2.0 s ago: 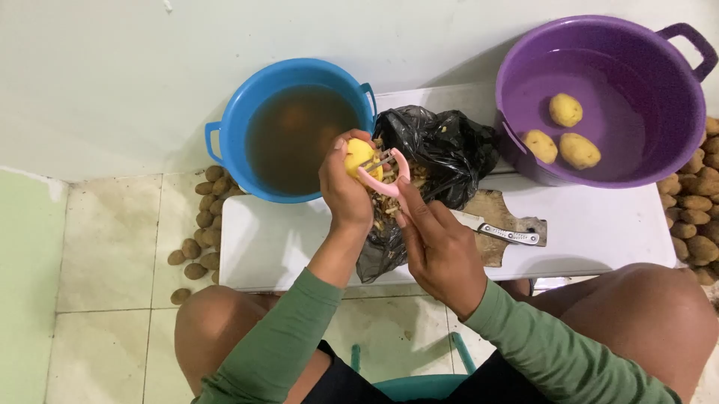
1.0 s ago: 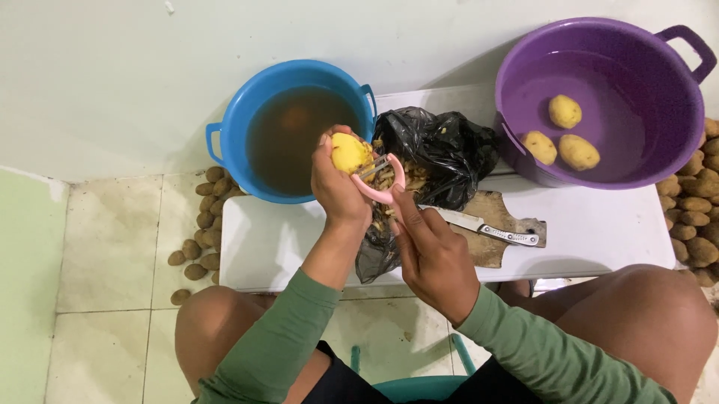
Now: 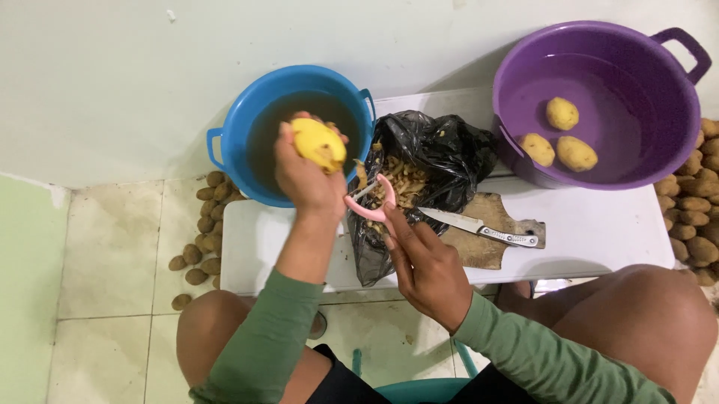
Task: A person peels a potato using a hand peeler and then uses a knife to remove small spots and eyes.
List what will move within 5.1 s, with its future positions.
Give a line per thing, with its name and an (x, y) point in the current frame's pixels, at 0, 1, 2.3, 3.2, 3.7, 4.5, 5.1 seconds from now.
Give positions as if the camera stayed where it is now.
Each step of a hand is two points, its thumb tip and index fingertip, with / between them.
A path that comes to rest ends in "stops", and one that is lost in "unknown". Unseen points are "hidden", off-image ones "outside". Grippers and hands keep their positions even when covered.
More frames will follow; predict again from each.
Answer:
partly peeled yellow potato: (318, 144) (354, 153) (358, 153) (348, 153) (331, 148) (351, 153) (343, 154)
pink Y-shaped peeler: (377, 212) (396, 176) (386, 186) (382, 195) stops
left hand: (285, 128)/(306, 117) (330, 128)/(360, 128) (332, 121)/(361, 130) (317, 121)/(346, 125) (295, 111)/(335, 117) (323, 126)/(361, 130) (310, 124)/(345, 127)
right hand: (393, 243)/(386, 207) (415, 209)/(406, 175) (402, 221)/(391, 183) (396, 227)/(388, 188) (403, 224)/(393, 187) (401, 226)/(392, 188) (404, 230)/(392, 192)

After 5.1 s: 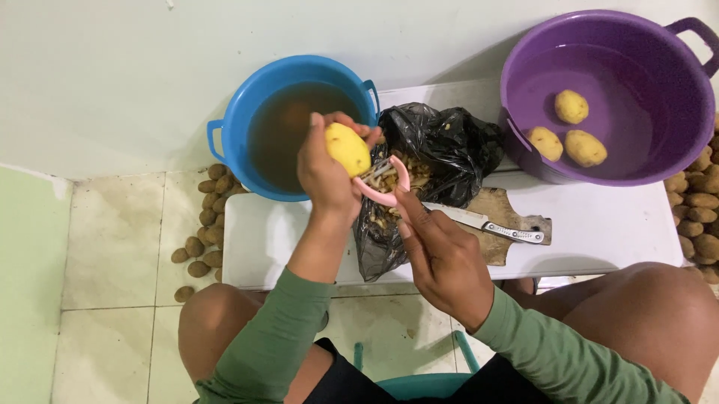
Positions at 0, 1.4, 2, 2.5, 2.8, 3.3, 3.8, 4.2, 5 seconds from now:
partly peeled yellow potato: (347, 149) (349, 149) (378, 165) (385, 169) (383, 170) (378, 161) (372, 150) (382, 158) (369, 155)
pink Y-shaped peeler: (390, 195) (419, 178) (424, 175) (425, 177) (434, 168) (444, 164) (436, 154) (426, 162) (446, 149)
left hand: (314, 118)/(350, 121) (345, 117)/(351, 120) (398, 162)/(395, 158) (399, 166)/(395, 162) (397, 169)/(393, 168) (389, 162)/(392, 144) (362, 138)/(383, 119) (375, 125)/(396, 128) (357, 130)/(373, 118)
right hand: (410, 227)/(398, 189) (436, 201)/(429, 166) (443, 192)/(432, 166) (445, 197)/(431, 168) (456, 192)/(444, 159) (463, 185)/(455, 156) (454, 181)/(439, 139) (445, 194)/(439, 154) (457, 171)/(456, 138)

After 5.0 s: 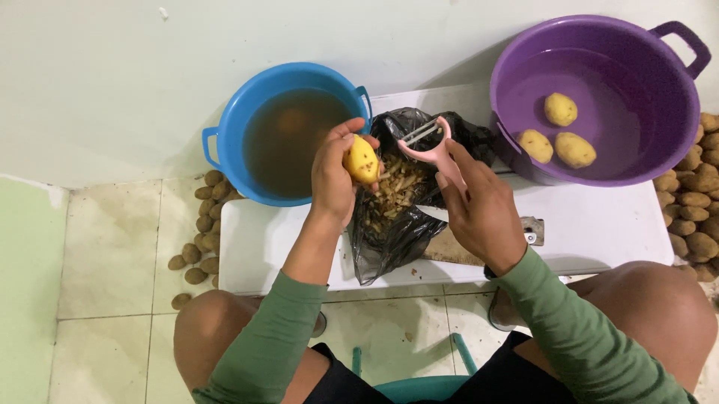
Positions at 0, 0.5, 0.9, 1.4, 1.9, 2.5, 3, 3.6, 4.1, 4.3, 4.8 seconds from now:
partly peeled yellow potato: (362, 160) (366, 155) (364, 154) (361, 153) (361, 155) (338, 141) (358, 140) (365, 153) (367, 171) (361, 172) (358, 173)
pink Y-shaped peeler: (437, 154) (387, 184) (388, 189) (387, 193) (386, 195) (395, 186) (403, 183) (416, 171) (402, 185) stops
left hand: (349, 136)/(365, 124) (345, 130)/(365, 127) (338, 127)/(362, 125) (334, 123)/(355, 122) (334, 122)/(357, 124) (308, 111)/(330, 106) (346, 121)/(353, 99) (357, 138)/(378, 115) (353, 149)/(386, 154) (353, 146)/(386, 149) (347, 149)/(381, 155)
right hand: (449, 175)/(446, 143) (412, 218)/(397, 179) (411, 225)/(398, 185) (409, 231)/(397, 189) (406, 233)/(395, 192) (418, 225)/(406, 186) (415, 216)/(412, 174) (429, 199)/(424, 159) (416, 216)/(412, 176) (417, 218)/(408, 179) (421, 221)/(412, 183)

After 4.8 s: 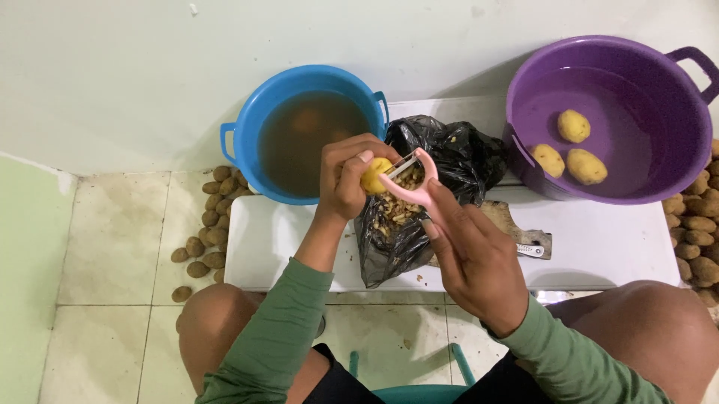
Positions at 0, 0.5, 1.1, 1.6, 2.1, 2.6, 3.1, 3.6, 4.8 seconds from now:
partly peeled yellow potato: (376, 175) (378, 172) (347, 154) (386, 171) (387, 170) (384, 170) (377, 165) (369, 160) (367, 153)
pink Y-shaped peeler: (418, 194) (412, 198) (397, 214) (413, 192) (410, 194) (406, 197) (402, 200) (398, 204) (397, 199)
left hand: (368, 150)/(400, 159) (365, 141)/(398, 156) (328, 125)/(358, 139) (379, 146)/(402, 157) (383, 144)/(400, 160) (377, 140)/(392, 158) (366, 135)/(383, 153) (357, 130)/(372, 148) (344, 128)/(371, 142)
right hand: (436, 226)/(430, 188) (428, 233)/(421, 192) (409, 252)/(413, 210) (429, 226)/(427, 186) (422, 230)/(419, 188) (419, 235)/(419, 193) (414, 236)/(413, 195) (410, 242)/(410, 199) (409, 234)/(407, 193)

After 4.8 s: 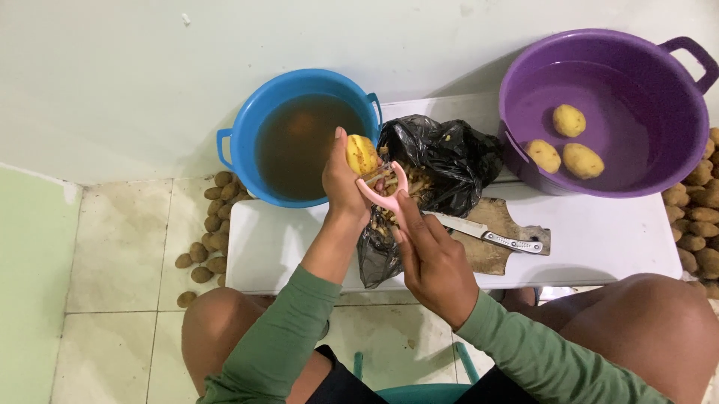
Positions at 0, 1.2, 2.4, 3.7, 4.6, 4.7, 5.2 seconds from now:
partly peeled yellow potato: (361, 155) (365, 157) (363, 154) (344, 149) (361, 154) (368, 154) (379, 165)
pink Y-shaped peeler: (390, 200) (395, 197) (396, 198) (420, 200) (436, 166) stops
left hand: (337, 131)/(365, 144) (341, 141)/(367, 147) (340, 133)/(360, 137) (320, 120)/(348, 132) (337, 127)/(375, 138) (342, 130)/(378, 136) (350, 141)/(390, 145)
right hand: (403, 233)/(399, 193) (408, 228)/(404, 189) (408, 231)/(407, 191) (434, 224)/(423, 194) (446, 189)/(447, 171) (440, 189)/(448, 162) (439, 188)/(445, 160)

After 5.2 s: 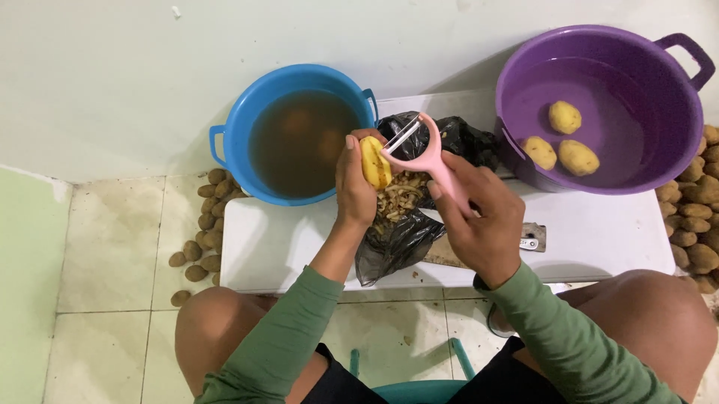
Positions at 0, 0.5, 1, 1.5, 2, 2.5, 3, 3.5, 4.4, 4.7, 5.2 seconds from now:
partly peeled yellow potato: (375, 162) (385, 168) (372, 156) (375, 155) (374, 155) (358, 149) (350, 145) (339, 145) (376, 160) (368, 160) (361, 162)
pink Y-shaped peeler: (429, 162) (408, 175) (401, 182) (407, 177) (403, 180) (395, 186) (390, 192) (417, 192) (399, 184) (393, 190) (388, 194)
left hand: (345, 138)/(387, 142) (361, 143)/(395, 150) (348, 132)/(381, 145) (353, 123)/(391, 136) (353, 125)/(379, 137) (335, 121)/(365, 130) (317, 116)/(353, 124) (319, 113)/(339, 117) (359, 134)/(377, 142) (342, 129)/(367, 135) (332, 131)/(354, 134)
right hand: (436, 185)/(442, 156) (425, 199)/(418, 170) (420, 211)/(412, 180) (424, 206)/(419, 173) (419, 211)/(412, 177) (411, 219)/(404, 183) (407, 222)/(400, 190) (433, 219)/(423, 190) (415, 219)/(410, 182) (411, 224)/(399, 186) (404, 229)/(394, 190)

